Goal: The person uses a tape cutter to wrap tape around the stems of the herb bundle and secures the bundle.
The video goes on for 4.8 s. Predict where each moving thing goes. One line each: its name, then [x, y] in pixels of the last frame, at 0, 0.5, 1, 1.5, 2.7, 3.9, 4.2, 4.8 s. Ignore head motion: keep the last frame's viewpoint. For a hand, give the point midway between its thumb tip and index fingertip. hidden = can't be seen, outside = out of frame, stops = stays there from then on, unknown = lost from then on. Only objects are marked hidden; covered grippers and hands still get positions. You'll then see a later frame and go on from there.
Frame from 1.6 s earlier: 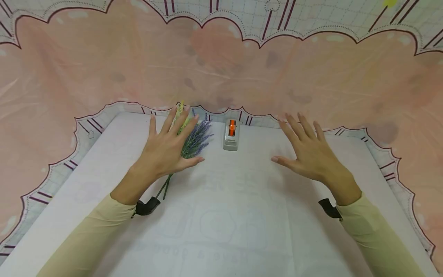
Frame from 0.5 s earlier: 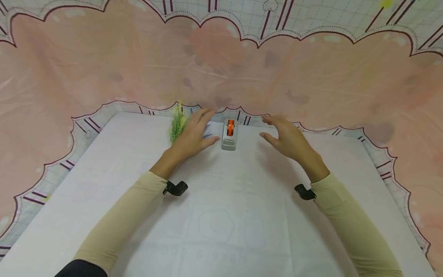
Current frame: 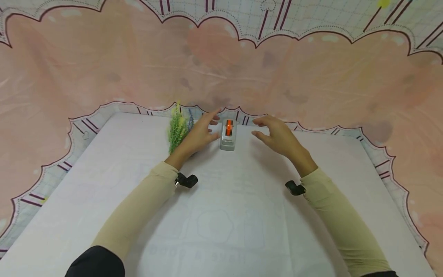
left hand: [217, 122] [225, 126] [227, 127] stops
right hand: [248, 129] [244, 129] [237, 126] [225, 123] [226, 122] [223, 125] [224, 122] [225, 127]

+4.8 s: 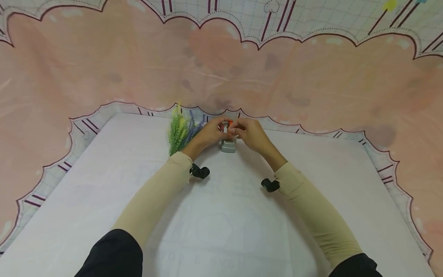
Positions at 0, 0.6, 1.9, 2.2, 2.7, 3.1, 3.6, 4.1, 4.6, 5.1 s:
right hand: [226, 129] [226, 126] [230, 135] [228, 138] [226, 144] [228, 146] [225, 152] [224, 158] [223, 161] [223, 163]

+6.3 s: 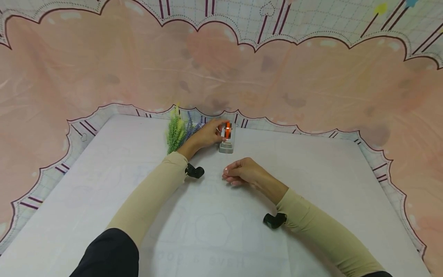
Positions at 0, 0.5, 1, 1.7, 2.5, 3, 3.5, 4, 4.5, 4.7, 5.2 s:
green and purple artificial herb bundle: [177, 143] [177, 143] [177, 143] [177, 143] [181, 153] [182, 152] [186, 152] [191, 139] [215, 117] [220, 112] [259, 138]
left hand: [224, 130] [220, 128] [207, 126] [168, 157] [170, 181] [162, 171] [164, 182] [170, 189] [193, 170] [198, 166] [210, 164]

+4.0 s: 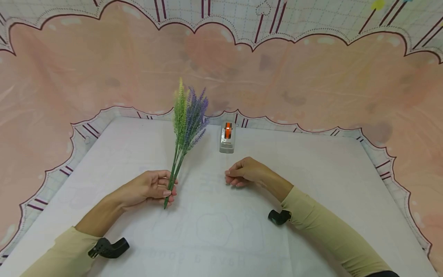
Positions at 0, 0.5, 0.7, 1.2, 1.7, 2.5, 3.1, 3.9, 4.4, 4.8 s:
green and purple artificial herb bundle: [183, 140] [208, 117] [213, 113] [254, 137] [262, 149] [266, 163] [265, 161] [269, 160] [271, 163] [270, 165]
left hand: [170, 189] [193, 171] [198, 166] [210, 164] [219, 165] [219, 168] [219, 166] [216, 163] [218, 167] [218, 167]
right hand: [221, 175] [219, 175] [219, 175] [219, 177] [219, 178] [223, 163] [220, 168] [227, 167] stops

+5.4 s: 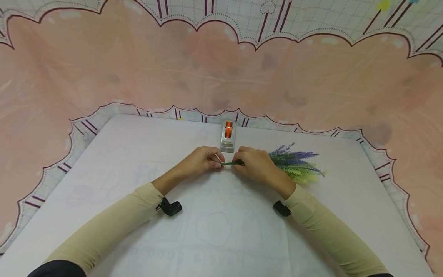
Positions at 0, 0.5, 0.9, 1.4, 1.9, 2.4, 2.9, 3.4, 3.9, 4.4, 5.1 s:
green and purple artificial herb bundle: [274, 164] [274, 163] [274, 164] [273, 160] [272, 158] stops
left hand: [218, 165] [216, 163] [217, 161] [216, 159] [216, 156] [216, 156] [215, 152] [214, 152] [215, 151] [215, 147] [215, 147]
right hand: [228, 167] [228, 164] [228, 163] [229, 161] [228, 158] [229, 158] [228, 154] [228, 153] [228, 152] [228, 150] [228, 147]

